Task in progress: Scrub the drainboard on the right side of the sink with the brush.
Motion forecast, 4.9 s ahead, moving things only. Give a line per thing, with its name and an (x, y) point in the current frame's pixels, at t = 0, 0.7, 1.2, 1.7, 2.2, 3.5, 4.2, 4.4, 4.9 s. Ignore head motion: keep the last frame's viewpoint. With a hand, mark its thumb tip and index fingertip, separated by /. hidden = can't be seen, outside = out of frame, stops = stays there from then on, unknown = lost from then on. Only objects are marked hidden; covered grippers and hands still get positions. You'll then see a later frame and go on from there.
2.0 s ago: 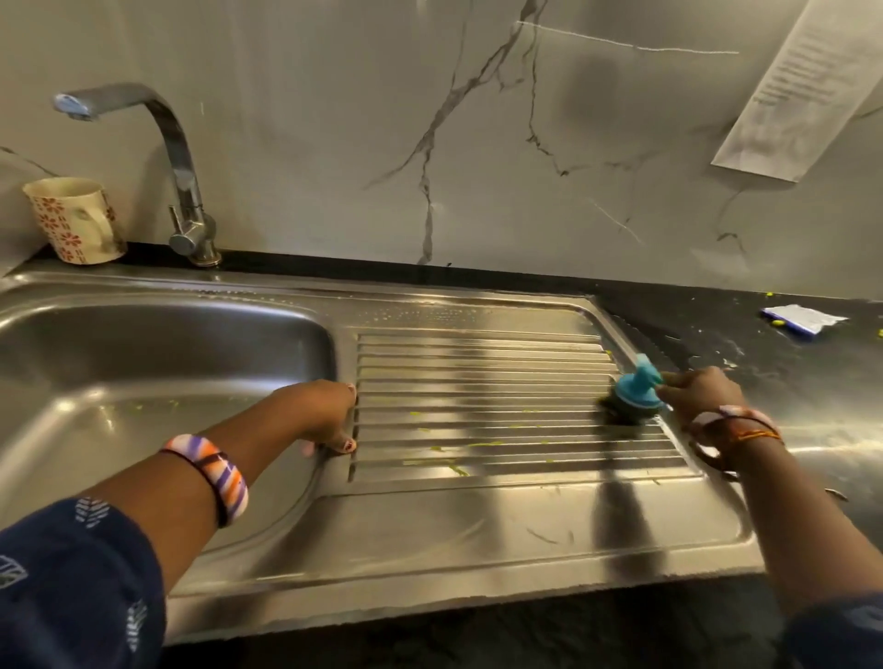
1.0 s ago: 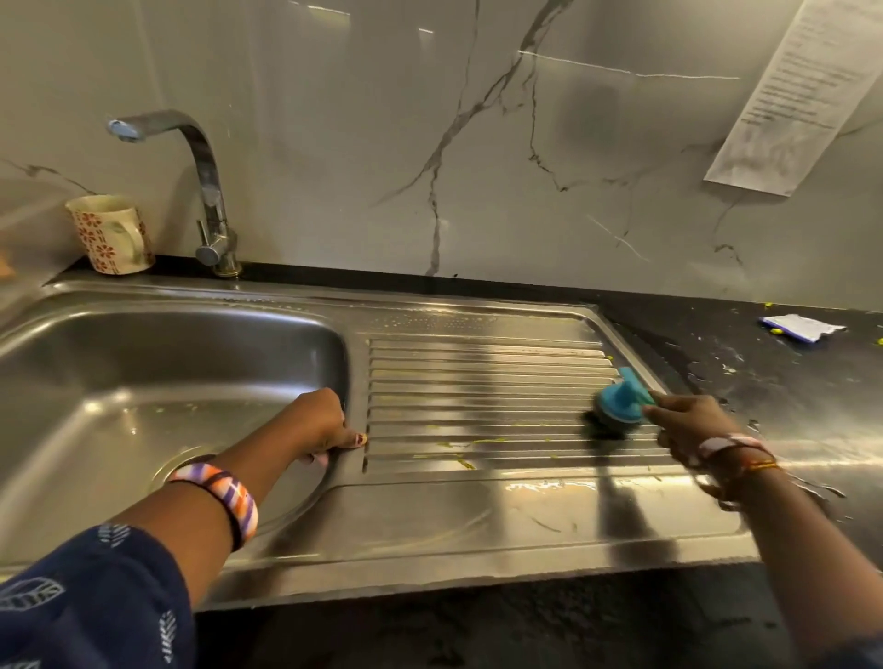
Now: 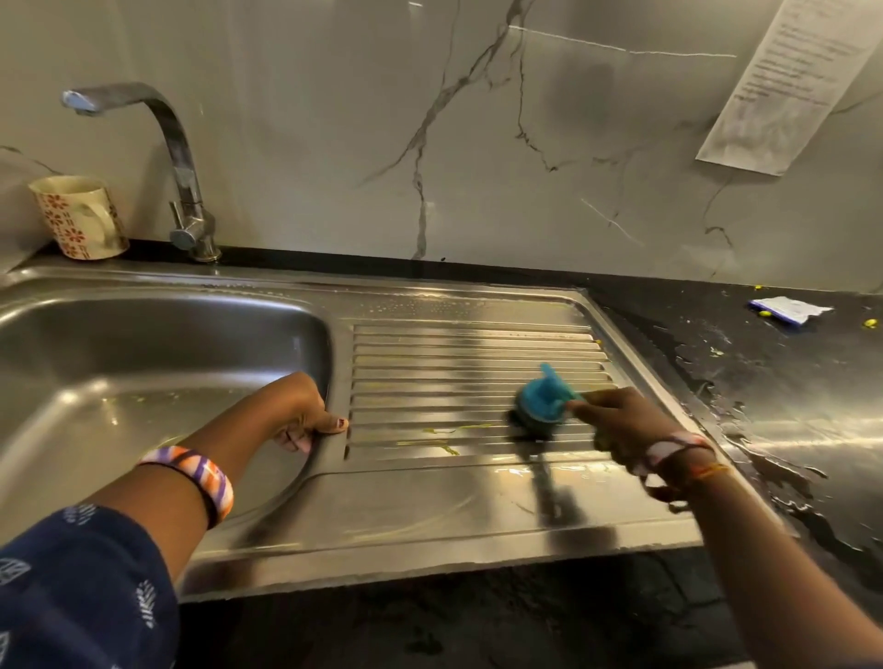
blue scrub brush: (548, 396) (678, 406) (352, 418) (693, 427) (353, 438) outside outside outside outside
left hand: (344, 426)/(321, 432) (344, 419)/(315, 441) (311, 433)/(313, 448) (325, 431)/(312, 452) (321, 435)/(308, 460) outside outside outside outside
right hand: (569, 397)/(561, 400) (690, 419)/(684, 422) (371, 430)/(372, 427) (710, 443)/(702, 441) (376, 446)/(379, 447) (19, 401)/outside outside outside outside

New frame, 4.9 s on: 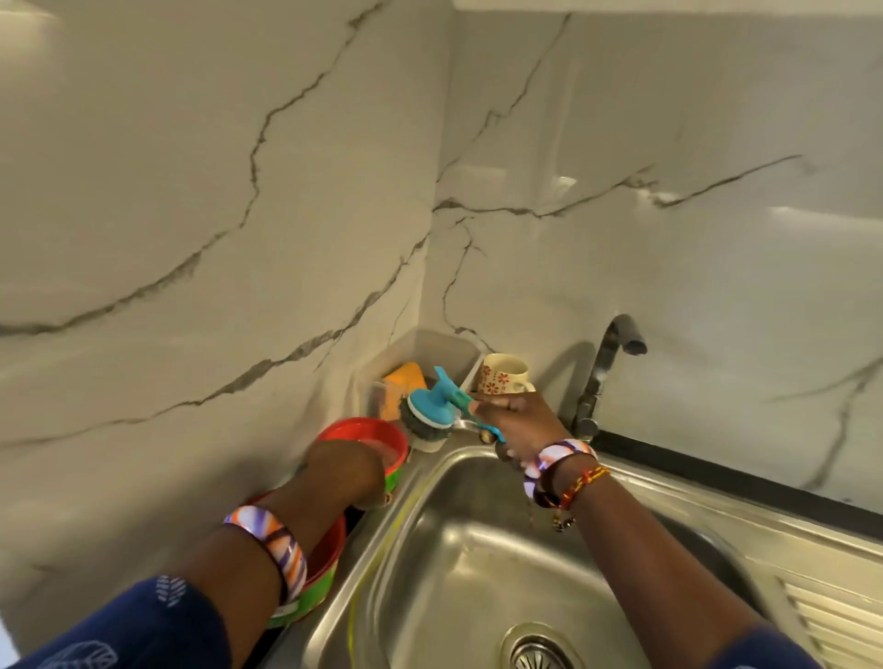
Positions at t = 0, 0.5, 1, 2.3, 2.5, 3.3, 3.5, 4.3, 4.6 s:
blue scrub brush: (439, 403) (682, 489) outside outside outside outside outside outside outside
left hand: (393, 490)/(376, 456) (654, 614)/(608, 576) outside outside outside outside outside outside outside
right hand: (479, 404)/(469, 400) (745, 500)/(722, 497) outside outside outside outside outside outside outside

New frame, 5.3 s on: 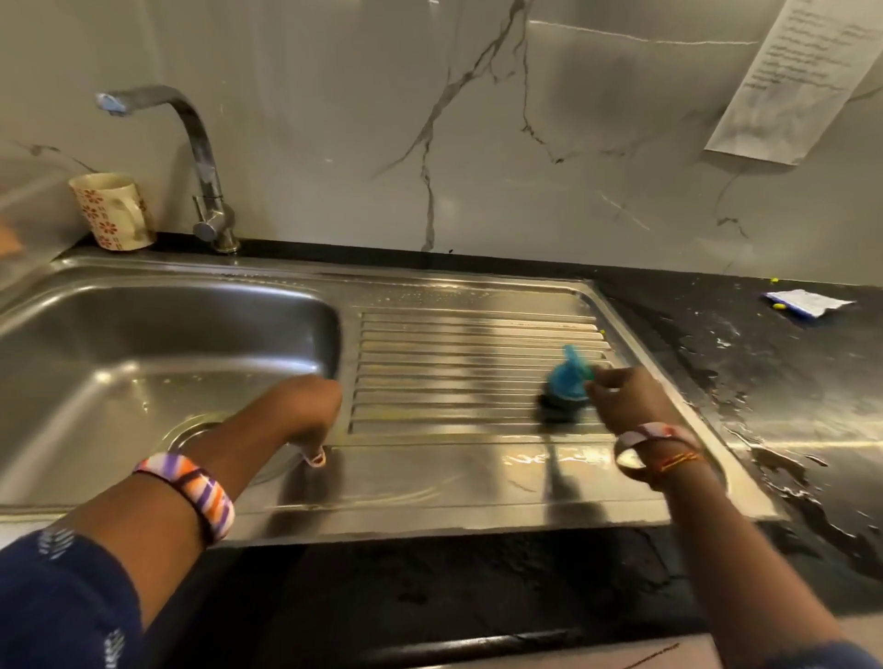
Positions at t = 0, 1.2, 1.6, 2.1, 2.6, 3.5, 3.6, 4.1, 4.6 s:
blue scrub brush: (571, 379) (366, 343) (598, 350) (385, 338) (623, 337) (594, 313) (529, 307) (500, 297) (347, 313)
left hand: (325, 458)/(315, 430) (331, 440)/(307, 423) (341, 441)/(312, 424) (342, 440)/(314, 424) (338, 446)/(306, 427) (345, 423)/(337, 388) (346, 421)/(334, 388) (332, 416)/(350, 369) (311, 440)/(295, 448)
right hand: (588, 374)/(586, 367) (380, 343)/(378, 338) (617, 349)/(614, 344) (399, 342)/(396, 333) (637, 341)/(647, 348) (593, 309)/(607, 323) (539, 300)/(550, 313) (505, 296)/(510, 305) (358, 300)/(369, 311)

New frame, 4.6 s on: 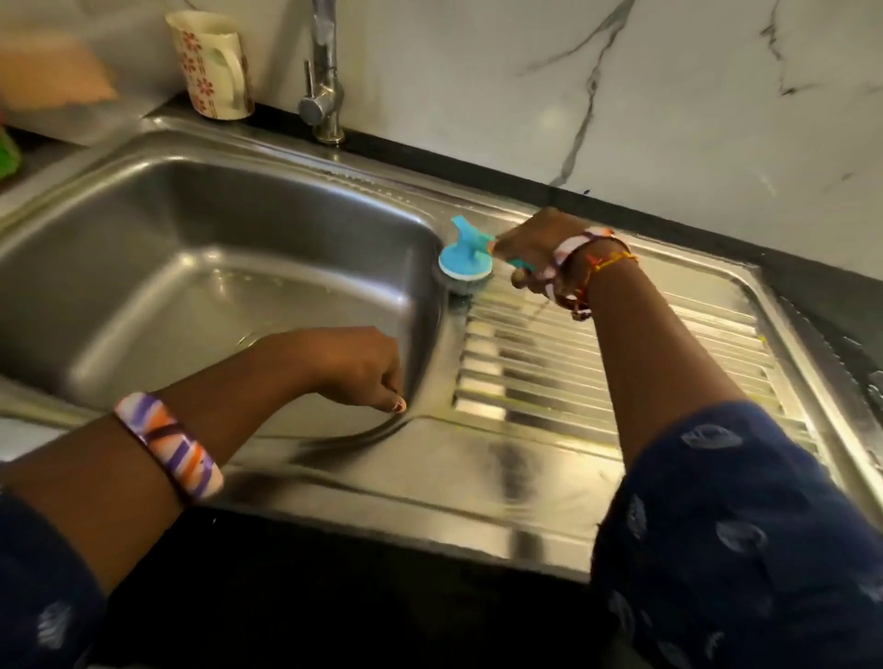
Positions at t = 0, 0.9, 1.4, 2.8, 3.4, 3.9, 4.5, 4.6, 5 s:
blue scrub brush: (469, 255) (475, 277) (370, 440) outside (734, 345) (794, 335) outside outside (755, 264)
left hand: (406, 404)/(385, 406) (378, 432)/(345, 442) (278, 388)/(236, 399) outside (562, 383)/(537, 326) (570, 398)/(571, 299) (582, 400)/(574, 306) (583, 402)/(578, 294) (580, 403)/(575, 292)
right hand: (489, 243)/(495, 259) (510, 270)/(508, 309) (417, 433)/(403, 437) outside (766, 366)/(747, 345) (816, 319)/(808, 319) outside outside (776, 253)/(774, 263)

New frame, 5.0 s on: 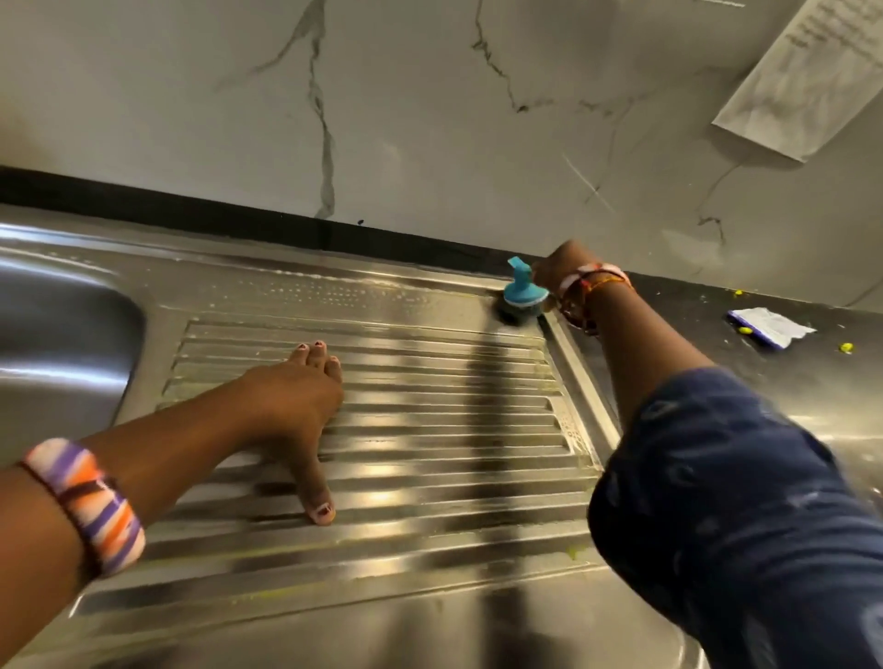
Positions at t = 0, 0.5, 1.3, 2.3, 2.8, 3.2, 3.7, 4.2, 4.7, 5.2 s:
blue scrub brush: (524, 287) (655, 557) (576, 325) outside outside hidden hidden hidden hidden outside
left hand: (329, 509)/(334, 350) (331, 504)/(333, 354) (331, 495)/(337, 360) outside outside unknown
right hand: (536, 274)/(541, 282) (673, 561)/(667, 554) (595, 321)/(594, 323) outside outside unknown

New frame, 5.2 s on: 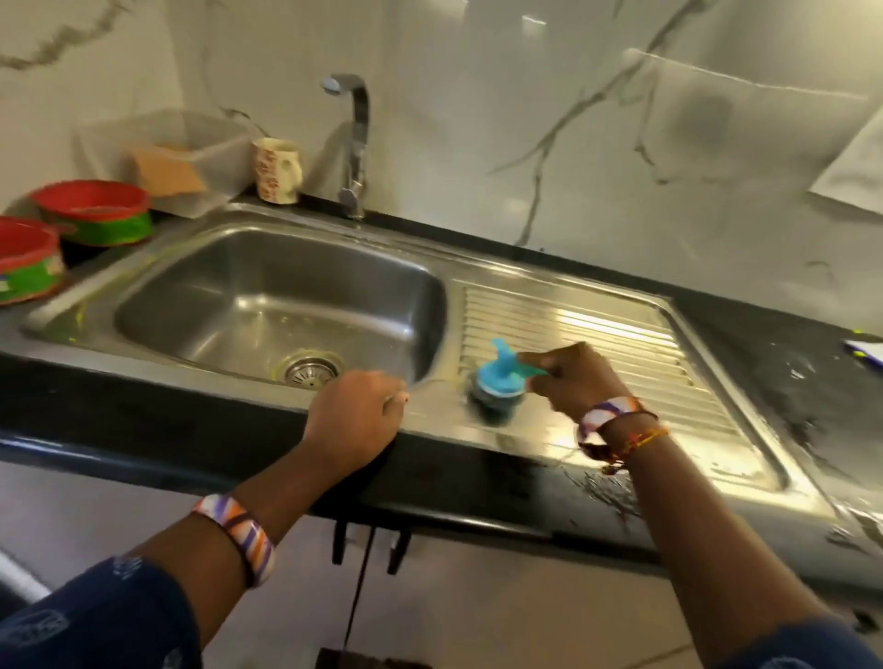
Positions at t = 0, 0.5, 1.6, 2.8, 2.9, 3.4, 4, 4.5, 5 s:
blue scrub brush: (502, 375) (609, 400) (445, 387) (686, 438) (752, 451) (422, 383) (721, 420) (533, 378) (628, 425)
left hand: (399, 388)/(397, 396) (390, 379)/(390, 403) (379, 377)/(378, 396) (383, 381)/(380, 412) (382, 381)/(380, 410) (358, 383)/(357, 388) (376, 376)/(379, 391) (368, 379)/(371, 395) (371, 376)/(378, 385)
right hand: (531, 376)/(516, 353) (602, 396)/(608, 396) (470, 395)/(460, 372) (729, 457)/(714, 440) (786, 470)/(771, 461) (443, 397)/(435, 373) (730, 432)/(731, 426) (577, 400)/(573, 385) (652, 426)/(637, 429)

